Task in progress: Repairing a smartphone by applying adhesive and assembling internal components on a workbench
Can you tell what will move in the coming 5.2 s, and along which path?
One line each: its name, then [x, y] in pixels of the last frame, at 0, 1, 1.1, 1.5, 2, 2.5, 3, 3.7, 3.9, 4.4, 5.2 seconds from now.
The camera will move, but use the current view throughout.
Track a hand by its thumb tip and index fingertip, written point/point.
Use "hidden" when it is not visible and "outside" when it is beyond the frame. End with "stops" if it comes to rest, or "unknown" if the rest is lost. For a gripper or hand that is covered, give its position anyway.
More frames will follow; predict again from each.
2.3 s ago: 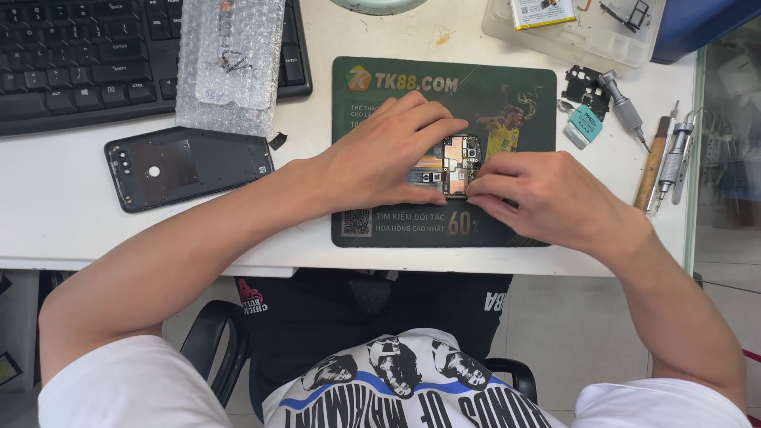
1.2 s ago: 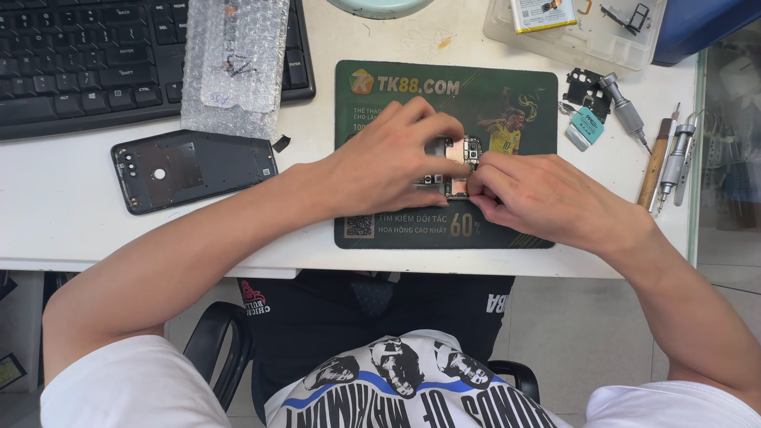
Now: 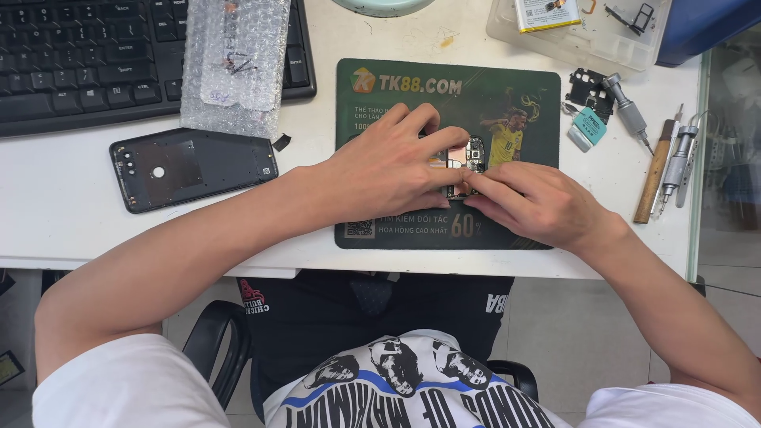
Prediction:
phone motherboard: [465, 166] [464, 167] [465, 166] [451, 138] [432, 130] [428, 126] [428, 126] [427, 126] [428, 127] [434, 128] [440, 123]
left hand: [446, 206]/[459, 176] [442, 219]/[459, 175] [437, 215]/[469, 166] [443, 187]/[424, 95] [423, 174]/[418, 120] [416, 160]/[422, 102] [414, 167]/[422, 93] [417, 159]/[421, 92] [417, 149]/[419, 100] [418, 139]/[405, 116] [422, 120]/[433, 91]
right hand: [470, 196]/[471, 175] [474, 198]/[476, 187] [479, 200]/[484, 192] [496, 164]/[500, 160] [457, 130]/[460, 125] [447, 134]/[448, 133] [437, 141]/[438, 148] [433, 148]/[432, 134] [435, 148]/[432, 146] [448, 138]/[444, 130] [459, 135]/[458, 99]

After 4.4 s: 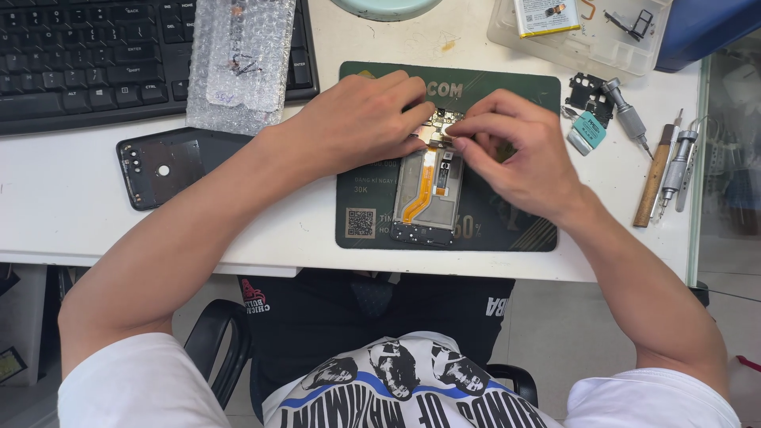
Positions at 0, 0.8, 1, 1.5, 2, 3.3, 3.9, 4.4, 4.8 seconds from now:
phone motherboard: [438, 130] [444, 125] [444, 113] [450, 75] [434, 43] [475, 127] stops
left hand: [421, 141]/[409, 117] [426, 121]/[438, 93] [428, 139]/[434, 93] [440, 81]/[435, 86] [420, 53]/[417, 63] [454, 101]/[446, 154] [457, 113]/[454, 150] [455, 116]/[453, 149] [456, 121]/[453, 148]
right hand: [451, 139]/[447, 131] [462, 136]/[462, 101] [466, 118]/[462, 90] [500, 80]/[487, 68] [487, 106]/[476, 94] [541, 98]/[499, 113] [535, 99]/[493, 119] [534, 101]/[493, 123] [528, 105]/[493, 125]

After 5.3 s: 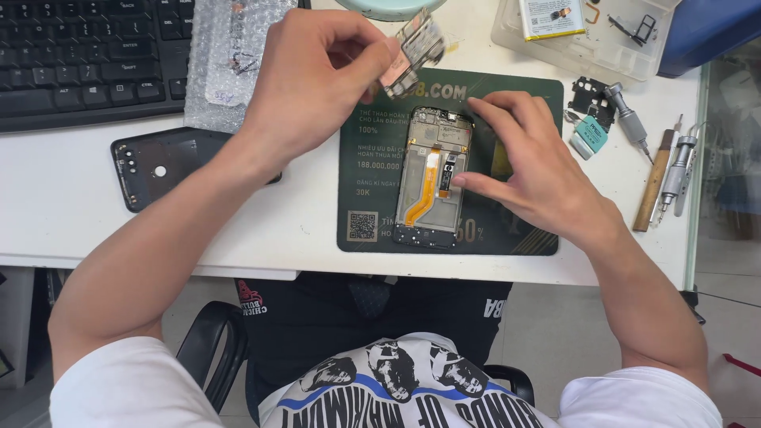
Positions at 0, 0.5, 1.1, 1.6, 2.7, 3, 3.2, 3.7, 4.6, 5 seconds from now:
opened smartphone frame with screen: [433, 178] [431, 182] [502, 207] [523, 245] [557, 228] [555, 235] [546, 250] [511, 273] [477, 169] [463, 155]
phone motherboard: [411, 51] [401, 63] [402, 97] [405, 102] stops
left hand: [392, 44]/[392, 75] [387, 59]/[390, 84] [394, 88]/[388, 112] [393, 100]/[380, 101] [488, 197]/[496, 183] [489, 207]/[483, 202] [487, 211]/[475, 203] [478, 155]/[474, 161] [396, 72]/[497, 101] [406, 66]/[476, 80]
right hand: [455, 179]/[472, 100] [365, 230]/[461, 158] [463, 223]/[541, 175] [450, 256]/[544, 219] [573, 251]/[508, 179] [568, 249]/[506, 195] [560, 253]/[499, 200] [531, 274]/[481, 217] [489, 219]/[519, 178] [566, 217]/[564, 204]

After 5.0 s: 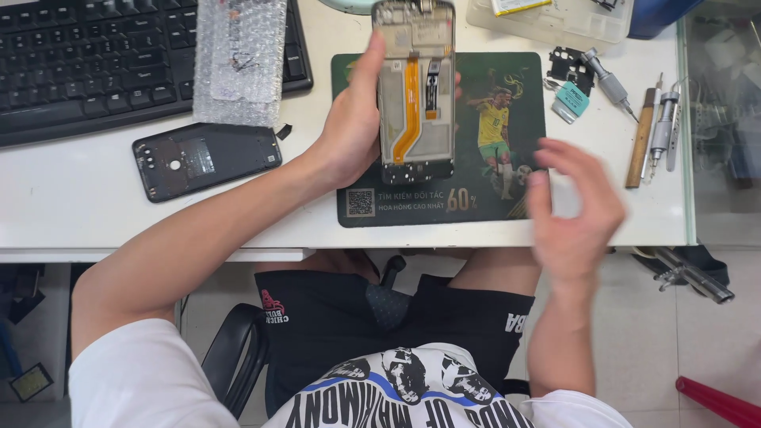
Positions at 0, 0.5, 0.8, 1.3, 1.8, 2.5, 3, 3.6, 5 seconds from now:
opened smartphone frame with screen: [416, 93] [457, 123] [460, 127] [460, 119] stops
silver precision screwdriver: [610, 83] [610, 83] [614, 64] [556, 132] [543, 135] [528, 153] [516, 155] [525, 145] [525, 156]
left hand: [374, 39]/[444, 52] [456, 185]/[439, 73] [443, 196]/[445, 128] [450, 193]/[440, 136] [444, 186]/[452, 165] [444, 184]/[454, 167] [450, 181]/[458, 170] [449, 182]/[462, 170] [465, 189]/[452, 172]
right hand: [543, 169]/[539, 156] [617, 92]/[620, 78] [614, 76]/[617, 49] [539, 133]/[567, 109] [523, 138]/[553, 99] [498, 156]/[527, 128] [510, 165]/[496, 161] [489, 161]/[514, 131] [493, 185]/[484, 143]

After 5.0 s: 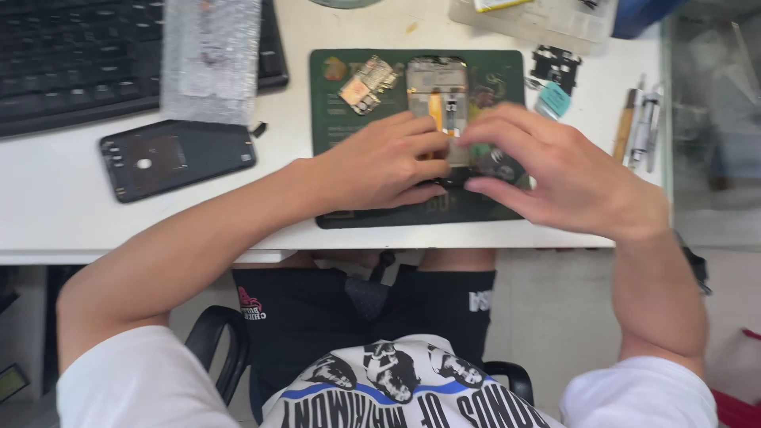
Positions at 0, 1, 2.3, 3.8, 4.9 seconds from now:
silver precision screwdriver: [499, 160] [498, 149] [504, 141] [514, 144] [497, 156]
left hand: [445, 189]/[431, 172] [449, 183]/[431, 171] [457, 185]/[455, 161] [447, 161]/[432, 154] [455, 148]/[437, 136]
right hand: [471, 187]/[461, 144] [484, 164]/[472, 135] [484, 164]/[468, 107] [494, 162]/[482, 110] [467, 171]/[481, 134]

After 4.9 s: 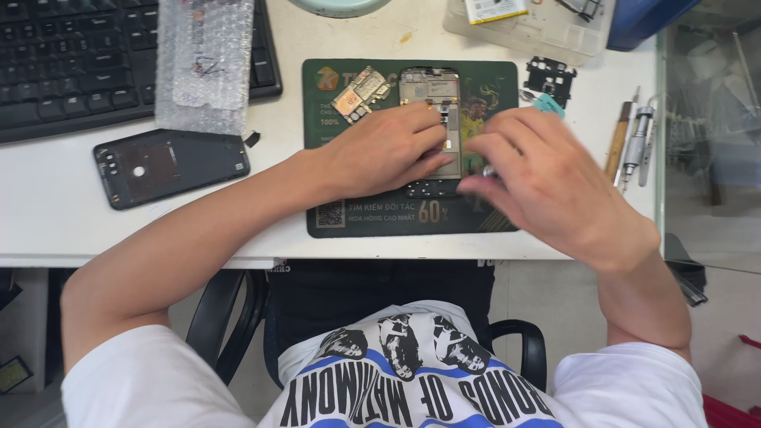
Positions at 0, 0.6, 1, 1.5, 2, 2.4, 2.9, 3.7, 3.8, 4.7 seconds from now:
silver precision screwdriver: [489, 171] [490, 175] [498, 176] [499, 172] [514, 164] [517, 141] [511, 146] [484, 163] [470, 170] [471, 172]
left hand: [449, 159]/[431, 147] [444, 162]/[423, 152] [444, 169]/[421, 162] [441, 181]/[432, 172] [453, 179]/[427, 170] [454, 173]/[447, 161] [439, 164]/[439, 159] [435, 166]/[437, 162] stops
right hand: [459, 184]/[473, 149] [464, 183]/[466, 153] [503, 186]/[465, 157] [485, 184]/[480, 159] [500, 182]/[490, 139] [494, 155]/[505, 110] [488, 156]/[496, 112] [462, 174]/[461, 137] [446, 176]/[463, 150] [443, 195]/[436, 169]

